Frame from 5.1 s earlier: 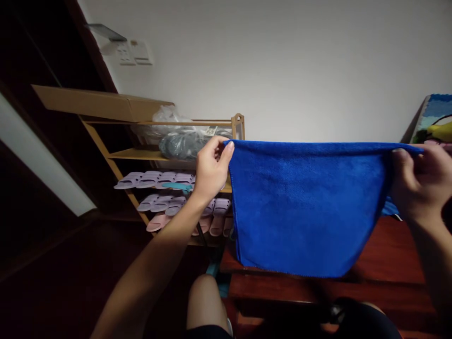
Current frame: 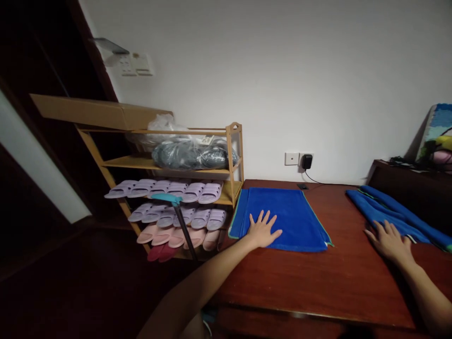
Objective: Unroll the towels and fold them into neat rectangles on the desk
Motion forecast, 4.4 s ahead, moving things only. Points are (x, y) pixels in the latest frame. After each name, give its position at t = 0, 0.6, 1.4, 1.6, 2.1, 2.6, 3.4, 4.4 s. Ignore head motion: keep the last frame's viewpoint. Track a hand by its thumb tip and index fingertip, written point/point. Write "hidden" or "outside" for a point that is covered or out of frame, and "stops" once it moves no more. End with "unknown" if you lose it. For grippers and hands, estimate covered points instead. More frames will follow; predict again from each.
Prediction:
royal blue towel: (282, 218) (280, 203) stops
blue towel with green trim: (239, 215) (244, 201) stops
stained lighter blue towel: (381, 217) (388, 222) (396, 256) (385, 284) (338, 285) (306, 301) (296, 316) (320, 280)
left hand: (283, 233)/(278, 218) (280, 211)/(277, 201) (280, 214)/(278, 206) (289, 221)/(290, 217) outside/(317, 299) (259, 307)/(269, 305) (233, 312)/(258, 307) (296, 205)/(295, 206)
right hand: (369, 233)/(375, 226) (373, 234)/(377, 232) (360, 259)/(374, 266) (331, 295)/(348, 290) (356, 326)/(344, 283) outside/(333, 310) (351, 338)/(328, 292) (339, 294)/(333, 268)

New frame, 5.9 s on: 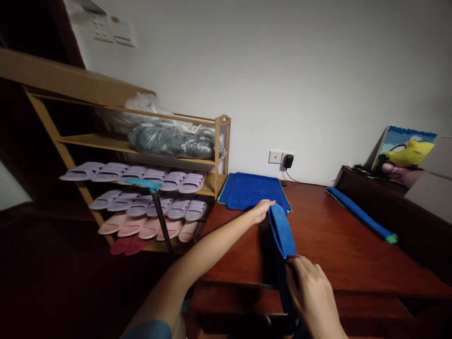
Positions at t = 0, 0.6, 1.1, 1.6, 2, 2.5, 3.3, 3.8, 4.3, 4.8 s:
stained lighter blue towel: (284, 250) (276, 260) (277, 260) (275, 266) (269, 265) (270, 264) (254, 247) (257, 247) stops
left hand: (279, 200)/(276, 205) (264, 210)/(260, 214) (271, 218)/(269, 217) (270, 214)/(267, 216) (252, 219)/(250, 217) (244, 216)/(244, 216) (238, 204)/(238, 204) (241, 242)/(244, 224) (234, 268)/(241, 239) (230, 269)/(239, 241)
right hand: (292, 268)/(287, 264) (300, 276)/(298, 274) (296, 284)/(273, 294) (291, 290)/(297, 283) (300, 272)/(302, 268) (272, 228)/(275, 225) (277, 218)/(282, 205) (277, 222)/(284, 229) (278, 238)/(283, 229) (285, 227)/(284, 231)

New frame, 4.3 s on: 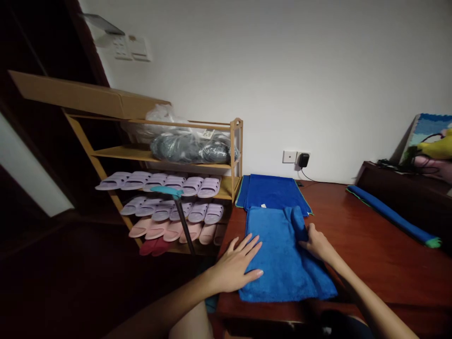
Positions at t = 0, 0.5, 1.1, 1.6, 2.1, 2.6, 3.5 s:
stained lighter blue towel: (281, 252) (284, 254) (284, 254) (289, 254) (289, 253) (292, 254) (295, 254)
right hand: (301, 242)/(305, 231) (308, 230)/(307, 234) (308, 236)/(312, 227) (312, 219)/(319, 231) (310, 219)/(315, 217) (325, 258)/(334, 261) (268, 296)/(269, 294)

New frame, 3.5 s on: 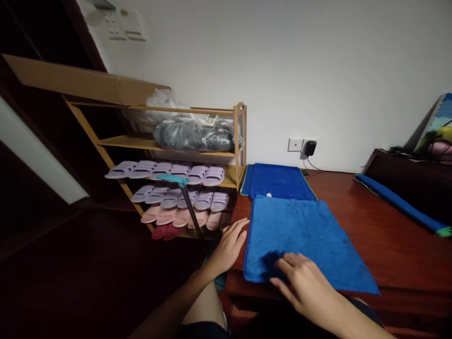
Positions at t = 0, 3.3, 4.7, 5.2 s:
stained lighter blue towel: (300, 240) (319, 249) (315, 236) (322, 233)
left hand: (245, 232)/(251, 222) (238, 202)/(233, 207) (255, 234)/(258, 217) (241, 245)/(246, 226)
right hand: (273, 278)/(275, 276) (389, 218)/(399, 230) (359, 210)/(365, 204) unknown

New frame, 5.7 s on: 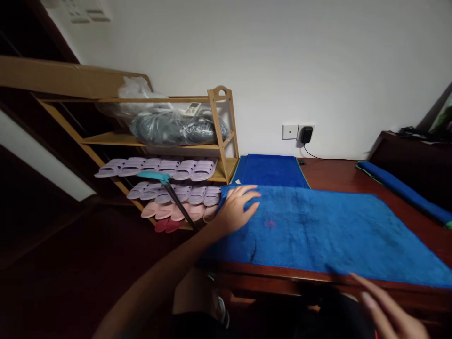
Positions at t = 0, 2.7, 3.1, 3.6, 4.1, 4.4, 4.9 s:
stained lighter blue towel: (321, 232) (336, 167) (322, 175) (307, 196) (296, 275) (274, 237) (275, 237)
left hand: (257, 203)/(262, 197) (256, 99)/(258, 102) (232, 90)/(235, 101) (163, 80)/(180, 111) (169, 139)/(182, 152) (221, 171)/(220, 180) (239, 187)/(241, 189)

